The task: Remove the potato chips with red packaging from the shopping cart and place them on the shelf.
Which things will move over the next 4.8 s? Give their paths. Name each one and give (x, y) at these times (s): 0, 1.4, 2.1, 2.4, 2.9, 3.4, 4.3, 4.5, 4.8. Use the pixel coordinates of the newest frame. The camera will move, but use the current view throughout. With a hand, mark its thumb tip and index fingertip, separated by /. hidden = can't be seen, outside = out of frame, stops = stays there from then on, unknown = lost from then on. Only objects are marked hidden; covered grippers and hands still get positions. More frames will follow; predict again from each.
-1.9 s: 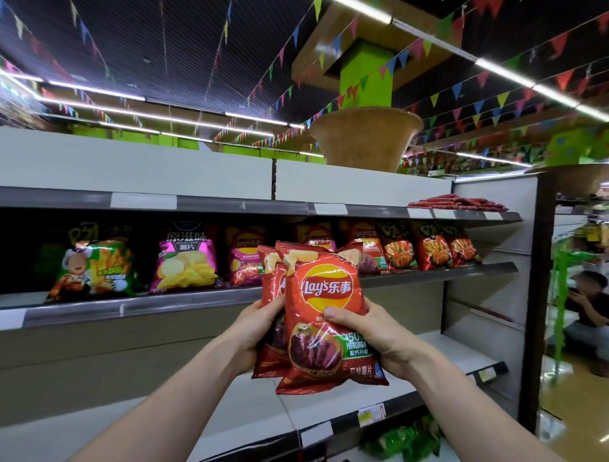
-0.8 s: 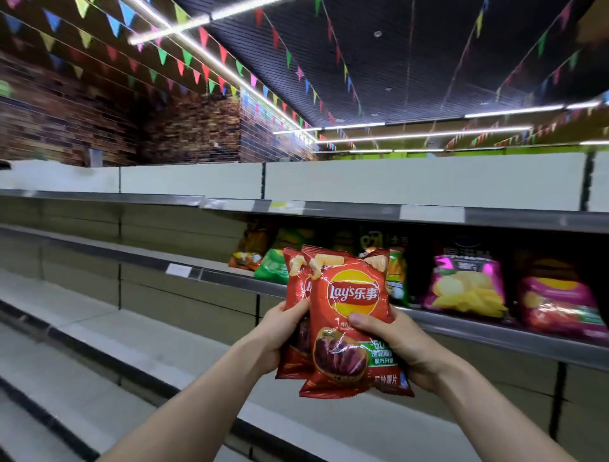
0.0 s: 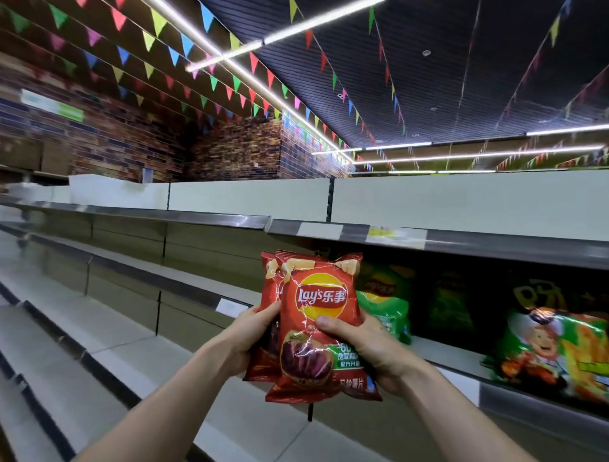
red Lay's chip bag: (271, 312) (256, 277) (277, 258) (275, 255) (268, 241) hidden hidden hidden hidden
red Lay's chip bag: (321, 329) (280, 280) (275, 288) (272, 285) (283, 271) (286, 275) (281, 273) (276, 272) (275, 275)
left hand: (295, 302)/(294, 313) (265, 273)/(262, 281) (287, 262)/(290, 272) (284, 256)/(287, 266) (287, 240)/(289, 252) (276, 240)/(294, 257) (277, 257)/(281, 257) (272, 252)/(277, 252) (275, 249)/(282, 247)
right hand: (314, 327)/(321, 305) (273, 268)/(271, 283) (271, 276)/(283, 288) (272, 275)/(276, 284) (273, 259)/(287, 259) (288, 255)/(307, 259) (281, 260)/(292, 257) (278, 255)/(283, 253) (281, 262)/(286, 258)

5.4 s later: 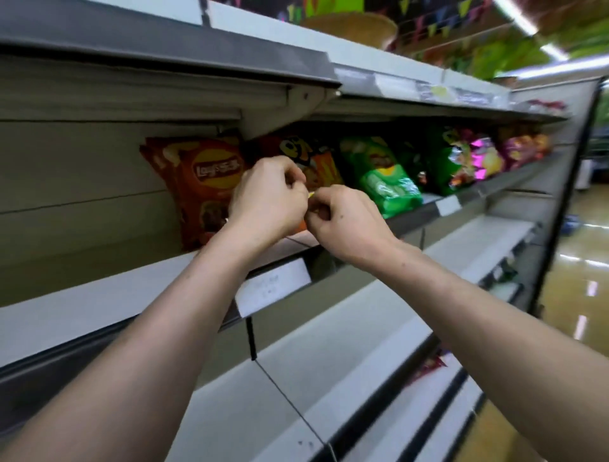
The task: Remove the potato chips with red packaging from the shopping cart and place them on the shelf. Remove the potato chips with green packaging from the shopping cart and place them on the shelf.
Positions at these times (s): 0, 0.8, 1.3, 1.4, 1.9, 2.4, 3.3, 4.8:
left hand: (297, 176)/(309, 176) outside unknown
right hand: (310, 212)/(305, 216) outside unknown

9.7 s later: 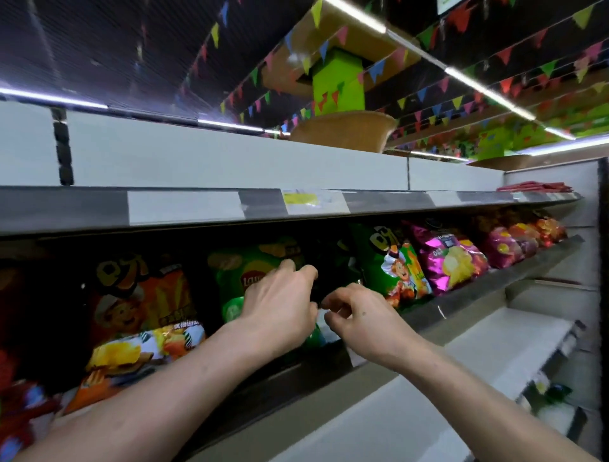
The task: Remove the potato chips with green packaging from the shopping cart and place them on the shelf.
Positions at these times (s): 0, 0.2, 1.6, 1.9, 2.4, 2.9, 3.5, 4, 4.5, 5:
left hand: (316, 292)/(316, 263) (301, 291)/(295, 265) outside unknown
right hand: (323, 306)/(316, 294) (314, 306)/(303, 299) outside unknown

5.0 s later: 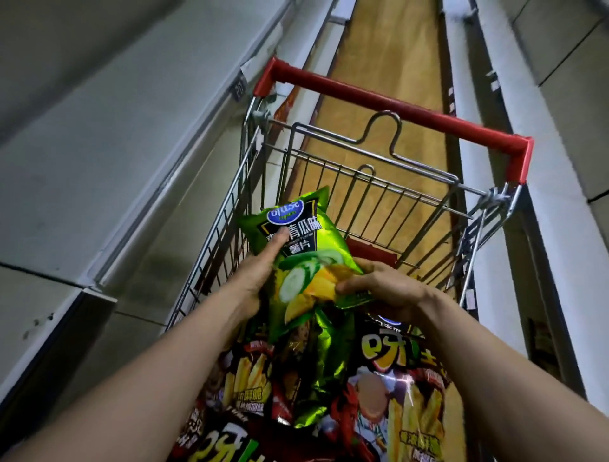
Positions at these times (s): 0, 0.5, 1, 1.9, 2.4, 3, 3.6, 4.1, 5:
green cucumber chip bag: (303, 259) (325, 250) (281, 267) (254, 288) stops
dark brown potato stick bag: (395, 395) (395, 395) (351, 359) (338, 306) (353, 401) (353, 401) (353, 401) (353, 401) (349, 286)
dark brown potato stick bag: (247, 446) (247, 446) (247, 446) (247, 446) (247, 446) (245, 430) (271, 420) (248, 402) (214, 262)
left hand: (298, 225)/(285, 249) (325, 236)/(312, 223) (278, 250)/(254, 235) (344, 320)/(333, 271) (263, 375)/(257, 338) outside/(207, 434) outside outside/(235, 436) (202, 271)/(192, 257)
right hand: (334, 295)/(326, 273) (337, 240)/(333, 241) (343, 297)/(355, 298) (349, 299)/(341, 272) outside/(230, 423) outside/(258, 403) outside/(276, 403) outside/(263, 422) (344, 302)/(357, 334)

